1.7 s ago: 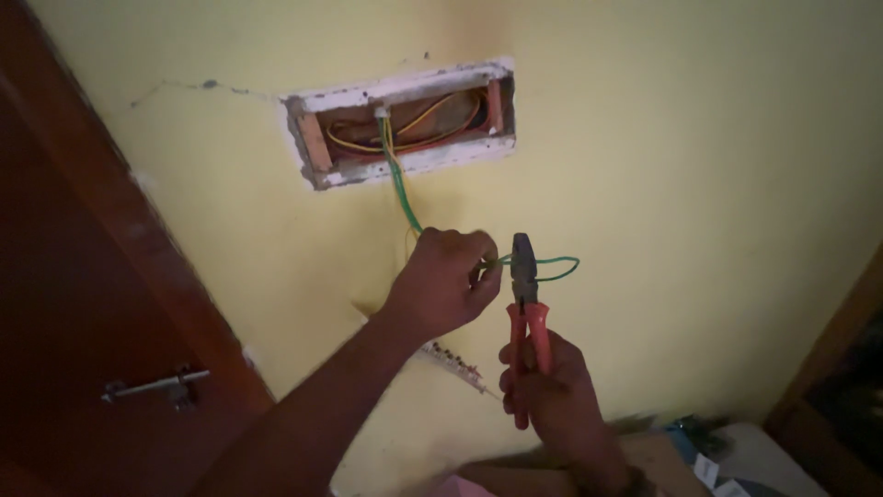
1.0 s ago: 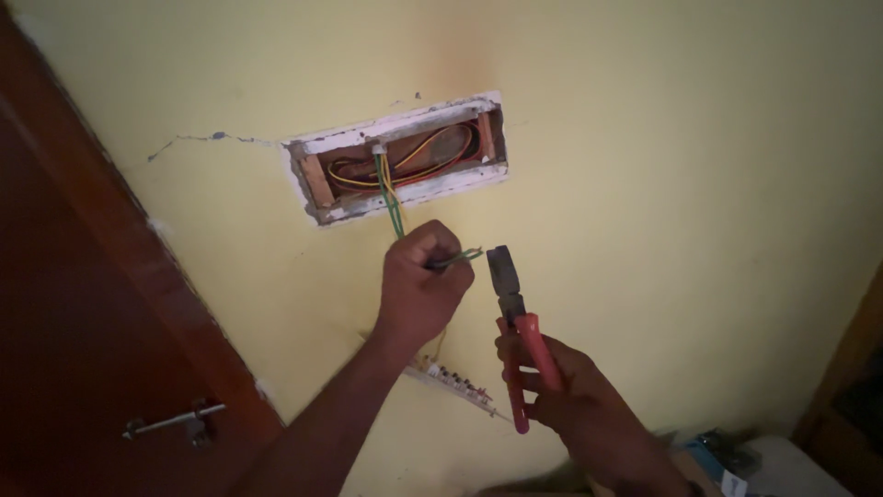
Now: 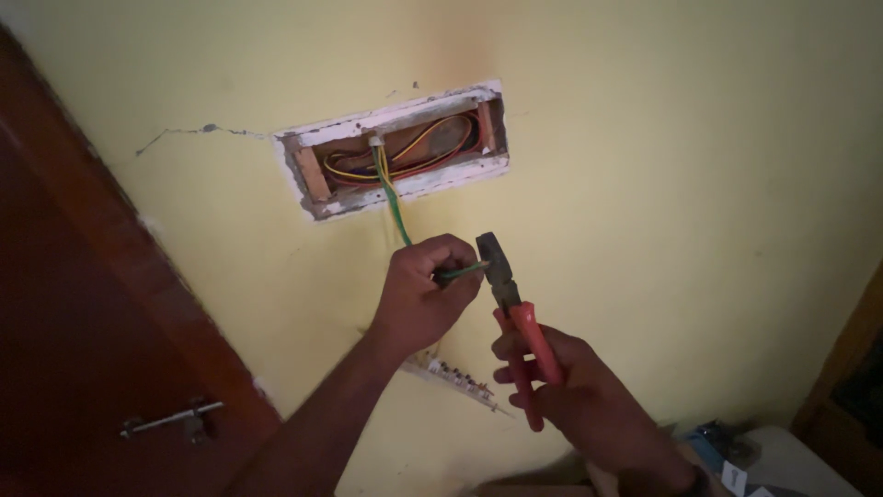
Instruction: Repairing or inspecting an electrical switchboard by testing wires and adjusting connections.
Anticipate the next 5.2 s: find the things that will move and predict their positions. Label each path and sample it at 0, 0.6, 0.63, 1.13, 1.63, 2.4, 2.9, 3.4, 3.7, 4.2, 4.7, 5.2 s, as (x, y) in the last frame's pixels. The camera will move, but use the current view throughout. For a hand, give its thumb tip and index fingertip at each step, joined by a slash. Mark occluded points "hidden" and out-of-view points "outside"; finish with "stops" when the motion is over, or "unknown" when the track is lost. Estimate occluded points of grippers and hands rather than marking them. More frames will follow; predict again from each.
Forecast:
red-handled pliers: (512, 312) (520, 303) (520, 299) (499, 261) (497, 247) (729, 234) hidden hidden hidden hidden hidden hidden
pair of green wires: (406, 240) (403, 236) (401, 233) (401, 210) (389, 216) (390, 229) (391, 228) (393, 217) (405, 226) (410, 241) (406, 254) (392, 226)
left hand: (477, 274)/(472, 272) (475, 262)/(472, 256) (474, 259)/(471, 253) (447, 223)/(450, 231) (475, 264)/(430, 258) (474, 253)/(432, 258) (437, 294)/(458, 265) (439, 322)/(436, 298) (465, 312)/(455, 295) (460, 317)/(456, 306) (459, 321)/(449, 323) (468, 285)/(455, 281)
right hand: (531, 392)/(499, 333) (534, 393)/(515, 362) (534, 389)/(514, 360) (506, 325)/(483, 282) (514, 325)/(475, 283) (655, 262)/(625, 247) unknown

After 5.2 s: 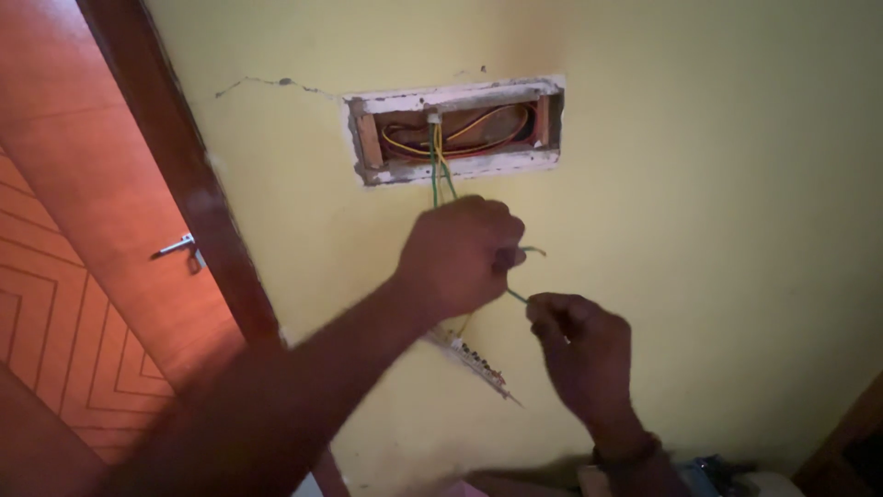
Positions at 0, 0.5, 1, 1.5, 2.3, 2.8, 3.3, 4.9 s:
pair of green wires: (447, 196) (459, 214) (464, 224) (467, 230) (472, 231) (474, 227) (476, 228) (471, 244)
left hand: (514, 266)/(501, 259) (505, 287)/(509, 293) (515, 295)/(513, 294) (504, 300)/(512, 295) (512, 303)/(529, 294) (503, 297)/(524, 287) (513, 315)/(521, 299) (505, 314)/(511, 314)
right hand: (546, 311)/(538, 303) (557, 280)/(557, 269) (548, 289)/(545, 286) (553, 296)/(543, 298) (540, 301)/(543, 304) (538, 302)/(545, 285) (567, 293)/(546, 323) outside

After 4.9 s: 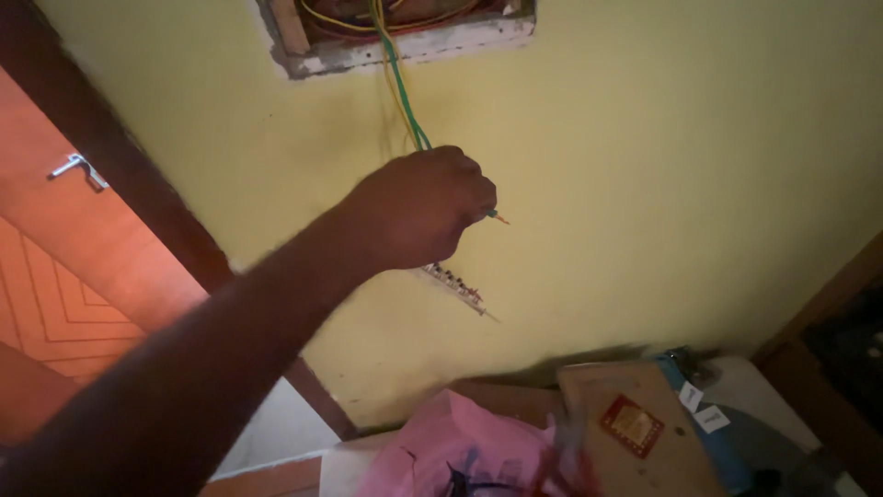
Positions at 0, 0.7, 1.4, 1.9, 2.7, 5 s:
red-handled pliers: (566, 456) (570, 256) (555, 308) (582, 261) (570, 254) hidden
pair of green wires: (417, 131) (419, 128) (441, 133) (429, 135) (428, 121) (442, 161)
left hand: (463, 217)/(470, 217) (471, 214)/(477, 213) (475, 227)/(497, 213) (469, 224)/(484, 215) (519, 195)/(517, 187) outside
right hand: (574, 453)/(557, 417) (632, 333)/(589, 259) (607, 361)/(576, 361) (640, 325)/(587, 268) (580, 334)/(552, 271) unknown

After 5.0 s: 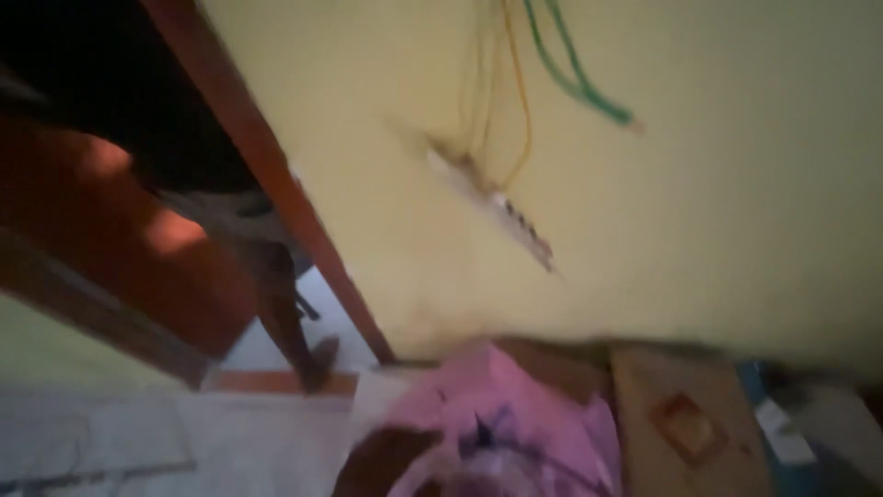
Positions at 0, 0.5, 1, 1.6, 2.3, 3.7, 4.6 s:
cream switchboard panel: (487, 202) (487, 202) (483, 212) (411, 224) (433, 213) (450, 216) (437, 209)
yellow tester screwdriver: hidden hidden hidden (644, 265) (687, 435) hidden hidden
left hand: (426, 460)/(418, 433) (499, 289)/(467, 240) (508, 255)/(483, 205) (494, 323)/(465, 211) (438, 284)/(459, 209) (457, 285)/(474, 219) (412, 252)/(478, 217)

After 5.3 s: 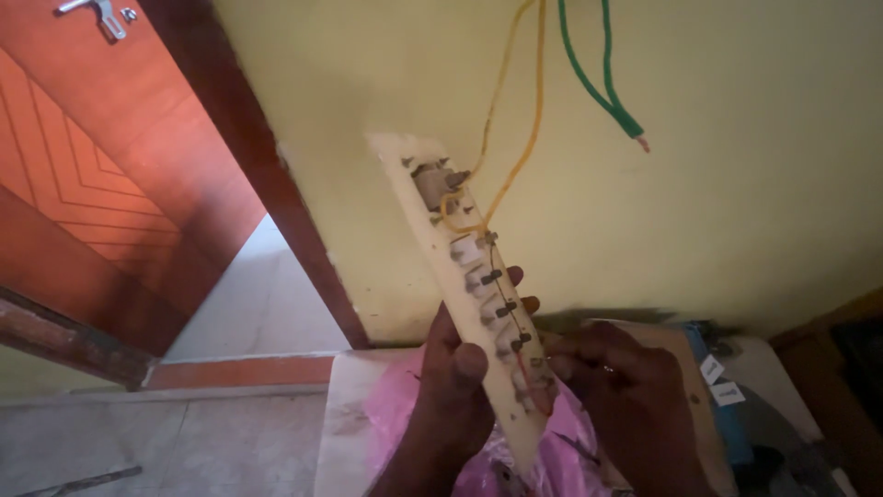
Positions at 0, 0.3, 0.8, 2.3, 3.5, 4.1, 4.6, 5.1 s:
pair of green wires: (590, 66) (590, 66) (590, 66) (583, 67) (593, 55) (591, 39) (590, 38) (591, 28)
cream switchboard panel: (472, 276) (470, 281) (478, 289) (450, 200) (464, 178) (466, 175) stops
yellow tester screwdriver: hidden hidden hidden (644, 250) (621, 245) (620, 235) (605, 234) (613, 235)
left hand: (456, 354)/(498, 278) (481, 363)/(496, 281) (515, 379)/(501, 285) (453, 277)/(494, 180) (474, 261)/(526, 160) (471, 259)/(525, 162) (472, 243)/(521, 164) (465, 228)/(519, 160)
right hand: (562, 363)/(556, 348) (554, 366)/(550, 360) (551, 364)/(558, 374) (572, 187)/(576, 207) (568, 198)/(572, 212) (570, 201)/(575, 219) (565, 207)/(574, 224) (563, 204)/(569, 224)

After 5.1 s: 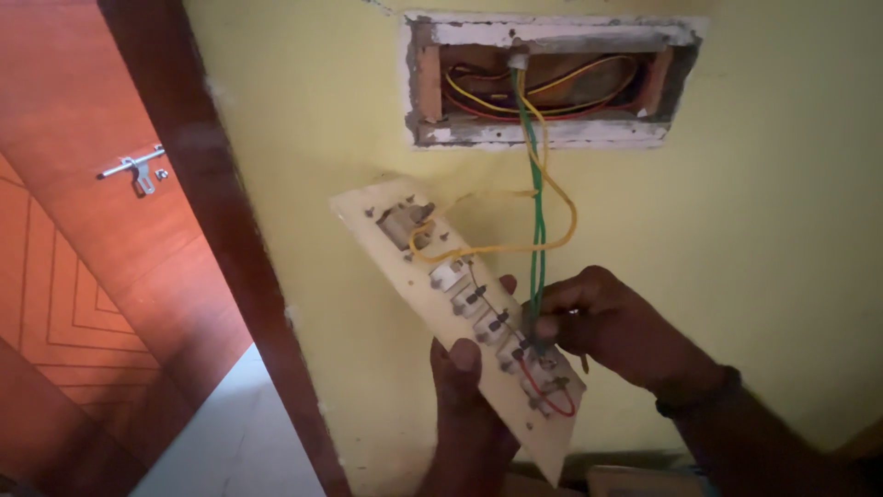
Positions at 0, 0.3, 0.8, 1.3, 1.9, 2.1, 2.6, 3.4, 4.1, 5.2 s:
pair of green wires: (538, 214) (542, 216) (558, 216) (558, 222) (568, 218) (558, 213) (578, 216) stops
cream switchboard panel: (461, 306) (461, 305) (469, 310) (469, 310) (472, 312) (469, 315) (471, 303) (469, 286) (464, 286) (456, 281)
yellow tester screwdriver: (582, 355) (581, 357) (595, 343) (580, 354) (594, 357) (584, 354) (635, 324) (653, 313) (650, 317) (591, 339)
left hand: (456, 353)/(500, 293) (452, 344)/(495, 291) (470, 355)/(507, 292) (457, 347)/(507, 289) (460, 345)/(512, 290) (464, 344)/(503, 291) (469, 350)/(487, 280) (465, 338)/(480, 263) (451, 332)/(480, 268) (443, 334)/(483, 283)
right hand: (538, 328)/(545, 344) (538, 332)/(544, 347) (540, 314)/(552, 332) (546, 315)/(548, 336) (556, 319)/(564, 342) (547, 321)/(553, 342) (609, 288)/(589, 289) (692, 302)/(706, 257) (705, 299)/(703, 247) (627, 351)/(615, 337)

